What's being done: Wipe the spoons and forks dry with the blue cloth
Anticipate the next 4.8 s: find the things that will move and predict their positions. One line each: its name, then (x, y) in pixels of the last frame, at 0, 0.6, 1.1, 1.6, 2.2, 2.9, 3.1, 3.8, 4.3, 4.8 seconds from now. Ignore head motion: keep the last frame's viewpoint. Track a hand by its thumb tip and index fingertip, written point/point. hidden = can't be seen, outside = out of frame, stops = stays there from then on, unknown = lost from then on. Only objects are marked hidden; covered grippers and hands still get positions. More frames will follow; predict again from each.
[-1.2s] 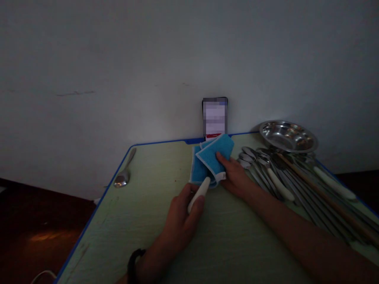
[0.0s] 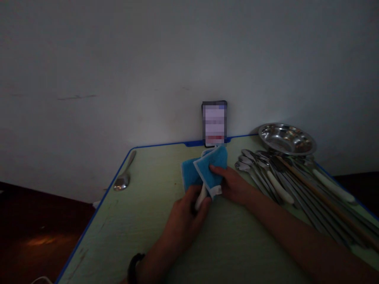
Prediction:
blue cloth: (205, 170) (215, 165) (215, 165) (218, 161) (214, 161) (212, 165) (211, 175) (202, 183) (201, 190) (205, 201)
white-handled fork: (203, 193) (210, 192) (209, 193) (203, 186) (184, 168) (203, 189) (221, 204) (209, 215) (180, 182) (182, 181)
left hand: (209, 199)/(208, 192) (212, 211)/(208, 218) (212, 209)/(209, 218) (201, 195)/(199, 189) (178, 181)/(179, 173) (191, 191)/(195, 189) (177, 182)/(181, 184) (184, 182)/(187, 183) (171, 172)/(174, 178) (180, 174)/(177, 179)
right hand: (210, 166)/(204, 164) (219, 155)/(214, 157) (216, 155)/(212, 156) (221, 152)/(216, 152) (224, 150)/(213, 148) (211, 162)/(207, 162) (208, 171)/(207, 174) (200, 187)/(199, 186) (207, 191)/(196, 187) (200, 201)/(199, 195)

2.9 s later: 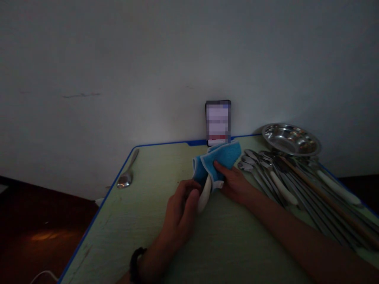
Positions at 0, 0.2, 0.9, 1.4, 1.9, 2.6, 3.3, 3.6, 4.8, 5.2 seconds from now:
blue cloth: (215, 164) (215, 175) (205, 183) (204, 190) (208, 201) (219, 193) (225, 193) (219, 196) (217, 196) (232, 192)
white-handled fork: (207, 189) (225, 203) (212, 214) (183, 181) (186, 180) (191, 181) (195, 188) (193, 189) (191, 185) (198, 183)
left hand: (195, 190)/(198, 188) (181, 180)/(184, 183) (187, 181)/(190, 182) (174, 171)/(178, 177) (183, 173)/(180, 178) (179, 174)/(185, 181) (190, 181)/(190, 194) (186, 180)/(191, 195) (185, 176)/(190, 190) (179, 173)/(189, 184)
right hand: (214, 162)/(210, 162) (212, 170)/(210, 173) (203, 186)/(202, 185) (210, 191)/(199, 186) (203, 200)/(202, 195) (211, 192)/(215, 194) (216, 189)/(217, 187) (208, 192)/(216, 193) (206, 194)/(217, 195) (222, 189)/(226, 188)

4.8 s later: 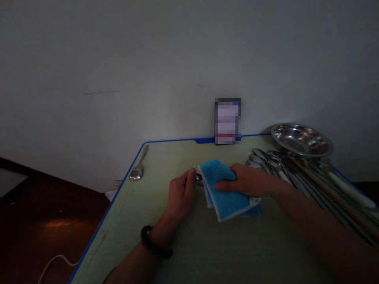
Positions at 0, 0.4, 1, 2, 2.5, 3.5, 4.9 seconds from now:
blue cloth: (226, 192) (240, 188) (241, 187) (237, 186) (245, 179) (243, 173) (218, 204)
white-handled fork: (200, 180) (207, 179) (208, 180) (207, 179) (208, 175) (208, 172) (178, 148)
left hand: (194, 171)/(199, 185) (189, 168)/(198, 180) (190, 170)/(198, 181) (194, 172)/(197, 184) (191, 170)/(196, 181) (191, 172)/(191, 187) (166, 160)/(167, 164)
right hand: (216, 189)/(225, 190) (231, 185)/(234, 185) (233, 184)/(235, 183) (229, 183)/(231, 186) (236, 178)/(238, 180) (232, 166)/(236, 173) (212, 177)/(209, 180)

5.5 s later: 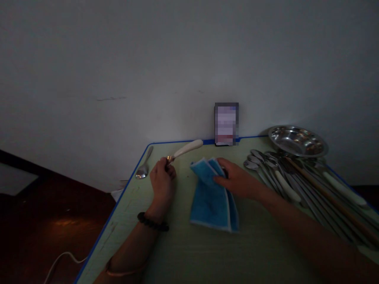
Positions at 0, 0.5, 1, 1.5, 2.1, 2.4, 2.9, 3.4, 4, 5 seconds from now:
white-handled fork: (183, 150) (240, 137) hidden hidden (338, 159) (335, 157) (373, 168) (357, 180) (356, 182) (331, 184)
left hand: (165, 157)/(170, 161) (208, 137)/(204, 152) (228, 148)/(227, 151) (228, 150)/(227, 154) (243, 166)/(241, 166) (255, 185)/(254, 175) (296, 185)/(291, 167) (292, 188)/(288, 170) (283, 191)/(282, 171) (271, 191)/(278, 167)
right hand: (212, 183)/(207, 173) (229, 162)/(221, 146) (248, 156)/(244, 171) (243, 157)/(238, 162) (291, 157)/(298, 159) (286, 153)/(291, 159) (314, 159)/(314, 168) (303, 170)/(300, 173) (291, 169)/(289, 173) (304, 167)/(308, 168)

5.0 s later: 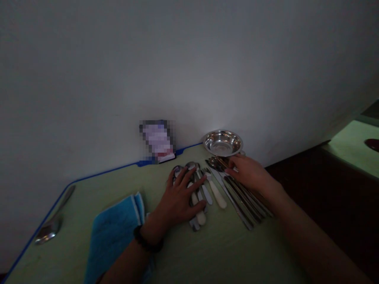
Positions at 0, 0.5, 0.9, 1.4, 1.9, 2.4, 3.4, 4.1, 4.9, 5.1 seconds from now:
left hand: (204, 202)/(206, 177) (216, 197)/(218, 175) (220, 215)/(226, 191) (227, 222)/(232, 201) (223, 215)/(224, 193) (233, 212)/(231, 187) (214, 195)/(217, 173) (213, 187)/(214, 168) (212, 187)/(211, 166) (200, 182)/(199, 165)
right hand: (227, 169)/(231, 169) (242, 168)/(246, 161) (230, 179)/(235, 171) (226, 177)/(233, 171) (240, 168)/(248, 154) (238, 169)/(244, 157) (237, 167)/(241, 155) (228, 169)/(233, 162) (216, 172)/(215, 164) (215, 170)/(213, 163)

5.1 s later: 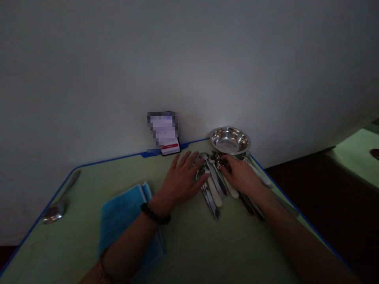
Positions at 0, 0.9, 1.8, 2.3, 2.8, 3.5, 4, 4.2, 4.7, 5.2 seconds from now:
blue cloth: (127, 222) (117, 252) (136, 205) (144, 189) (168, 154) (130, 176) (155, 192) (156, 189) (147, 196) (154, 186)
steel spoon: (62, 200) (52, 193) (106, 190) (101, 175) (112, 162) (133, 186) (146, 200) (150, 205) (144, 202) (141, 191)
left hand: (207, 177)/(206, 160) (77, 201)/(79, 193) (108, 192)/(111, 190) (108, 176)/(116, 172) (124, 162)/(131, 174) (133, 182)/(131, 204) (159, 196)/(157, 210) (156, 211)/(162, 208) (145, 210)/(155, 207) (140, 206)/(149, 200)
right hand: (221, 167)/(220, 160) (122, 240)/(120, 219) (132, 242)/(131, 211) (152, 190)/(155, 189) (182, 145)/(178, 144) (140, 157)/(145, 151) (166, 180)/(165, 178) (170, 178)/(170, 175) (154, 188)/(158, 186) (168, 181)/(164, 170)

